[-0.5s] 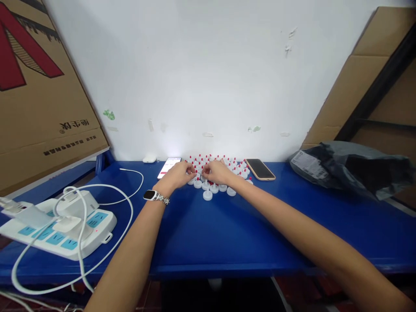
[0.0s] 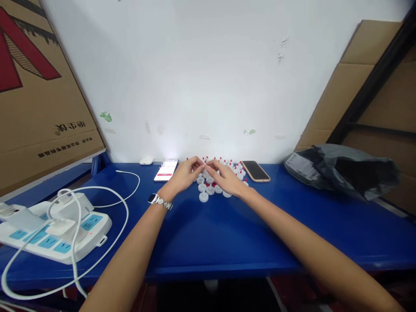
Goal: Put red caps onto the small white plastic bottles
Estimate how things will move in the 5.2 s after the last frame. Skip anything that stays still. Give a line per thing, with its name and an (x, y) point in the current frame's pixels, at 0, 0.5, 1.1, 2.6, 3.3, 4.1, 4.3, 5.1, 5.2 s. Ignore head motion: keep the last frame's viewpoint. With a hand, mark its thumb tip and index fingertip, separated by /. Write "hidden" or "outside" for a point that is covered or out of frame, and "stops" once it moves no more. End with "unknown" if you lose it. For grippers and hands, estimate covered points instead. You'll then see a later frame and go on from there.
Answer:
white plastic nozzle bottle top: hidden (216, 167) (211, 170) (194, 185) (188, 174) hidden hidden hidden hidden
white plastic nozzle bottle top: hidden hidden hidden hidden hidden (209, 165) (199, 163) (208, 169) (206, 172)
left hand: (206, 167)/(205, 170) (217, 175)/(215, 166) (217, 170)/(214, 172) (193, 190)/(192, 186) (193, 180)/(188, 168) (214, 164)/(214, 168) (202, 157)/(205, 163) (202, 175)/(205, 173) (201, 175)/(203, 176)
right hand: (208, 168)/(205, 171) (218, 160)/(219, 165) (215, 164)/(218, 176) (194, 180)/(193, 181) (189, 168)/(193, 173) (216, 161)/(219, 173) (221, 159)/(223, 171) (212, 166)/(211, 167) (210, 169)/(209, 170)

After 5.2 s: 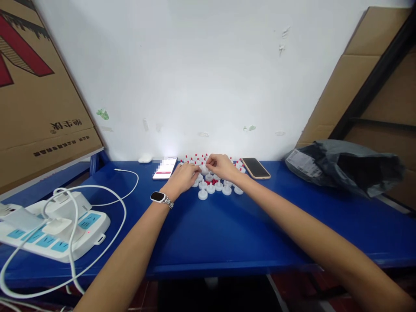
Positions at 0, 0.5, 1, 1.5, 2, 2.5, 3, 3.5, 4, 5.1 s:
white plastic nozzle bottle top: (205, 170) (198, 176) hidden hidden hidden hidden hidden hidden hidden hidden
white plastic nozzle bottle top: hidden hidden hidden (211, 168) (194, 160) (197, 171) (193, 181) (193, 184) (189, 175) hidden
small red cap: hidden hidden hidden hidden hidden (202, 168) (196, 175) (196, 178) (190, 166) hidden
left hand: (200, 173)/(202, 174) (196, 173)/(199, 174) (201, 169)/(200, 163) (216, 173)/(215, 165) (202, 160)/(202, 163) (204, 175)/(201, 170) (201, 186)/(196, 183) (196, 190)/(193, 184) (182, 178)/(183, 174) (213, 162)/(210, 169)
right hand: (209, 166)/(208, 167) (202, 171)/(199, 170) (205, 163)/(206, 164) (215, 161)/(218, 173) (217, 164)/(222, 172) (202, 170)/(204, 173) (197, 179)/(199, 181) (198, 179)/(198, 182) (190, 169)/(192, 170) (213, 158)/(217, 172)

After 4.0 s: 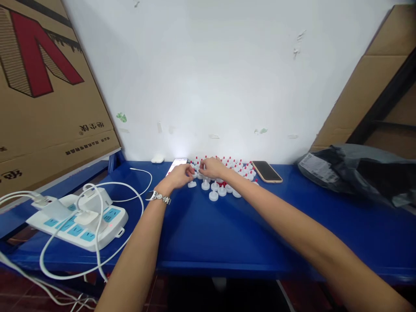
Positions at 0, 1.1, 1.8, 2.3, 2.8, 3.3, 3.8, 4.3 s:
white plastic nozzle bottle top: hidden (221, 163) (216, 168) (215, 164) (215, 171) (223, 171) hidden hidden
left hand: (193, 179)/(194, 175) (225, 163)/(222, 170) (224, 171)/(221, 166) (218, 170)/(212, 158) (216, 174)/(214, 174) (217, 174)/(216, 175) (228, 173)/(227, 164) (229, 164)/(227, 167)
right hand: (200, 170)/(202, 171) (226, 160)/(229, 174) (223, 168)/(221, 169) (218, 161)/(220, 165) (215, 168)/(216, 170) (223, 165)/(224, 167) (229, 164)/(230, 172) (228, 164)/(232, 173)

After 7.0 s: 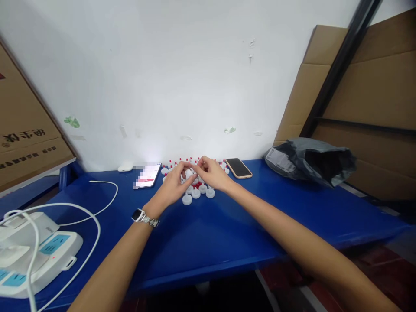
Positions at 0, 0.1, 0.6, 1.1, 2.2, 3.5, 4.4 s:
white plastic nozzle bottle top: (189, 173) (187, 173) (185, 170) (175, 169) (213, 183) hidden hidden
white plastic nozzle bottle top: hidden hidden hidden hidden hidden (193, 172) (177, 167)
left hand: (197, 176)/(194, 169) (194, 174)/(191, 168) (184, 166)/(187, 171) (173, 163)/(177, 167) (194, 182)/(191, 185) (197, 174)/(198, 168) (180, 165)/(182, 168)
right hand: (194, 167)/(199, 171) (191, 166)/(198, 173) (188, 164)/(190, 176) (196, 167)/(201, 175) (217, 184)/(218, 184) (197, 167)/(199, 181) (196, 171)/(199, 179)

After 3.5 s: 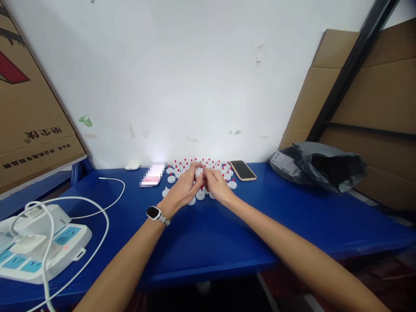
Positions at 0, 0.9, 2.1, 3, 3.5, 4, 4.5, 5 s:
white plastic nozzle bottle top: (199, 172) (183, 167) (213, 180) hidden hidden hidden hidden hidden
white plastic nozzle bottle top: hidden hidden hidden (199, 171) (194, 170) (186, 167) (197, 172) (209, 173)
left hand: (203, 175)/(204, 169) (186, 165)/(188, 168) (201, 178)/(200, 180) (204, 176)/(203, 167) (199, 168)/(201, 172) (189, 166)/(193, 169) (199, 174)/(199, 169) (197, 176)/(197, 176)
right hand: (203, 168)/(205, 182) (201, 171)/(204, 180) (213, 177)/(212, 177) (204, 165)/(206, 177) (200, 167)/(203, 181) (202, 170)/(206, 181) (201, 169)/(202, 175) (211, 170)/(210, 172)

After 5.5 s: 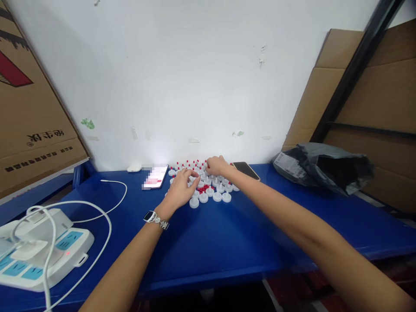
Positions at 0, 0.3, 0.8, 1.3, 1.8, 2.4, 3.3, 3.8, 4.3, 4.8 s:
white plastic nozzle bottle top: hidden (203, 165) (197, 171) (184, 166) (201, 169) (205, 170) hidden hidden hidden hidden
white plastic nozzle bottle top: hidden hidden hidden hidden hidden hidden (200, 174) (188, 169) (193, 172) (200, 169)
left hand: (199, 178)/(199, 179) (203, 178)/(199, 164) (202, 170)/(203, 172) (185, 164)/(189, 166) (206, 178)/(201, 167) (196, 177)/(195, 177) (204, 177)/(203, 170) (189, 166)/(192, 169) (199, 174)/(199, 171) (191, 177)/(189, 178)
right hand: (207, 167)/(209, 168) (207, 159)/(208, 168) (205, 167)/(205, 180) (203, 173)/(208, 182) (205, 166)/(207, 168) (204, 166)/(205, 166) (204, 167)/(205, 179) (205, 162)/(205, 175) (204, 169)/(205, 178) (202, 166)/(202, 166)

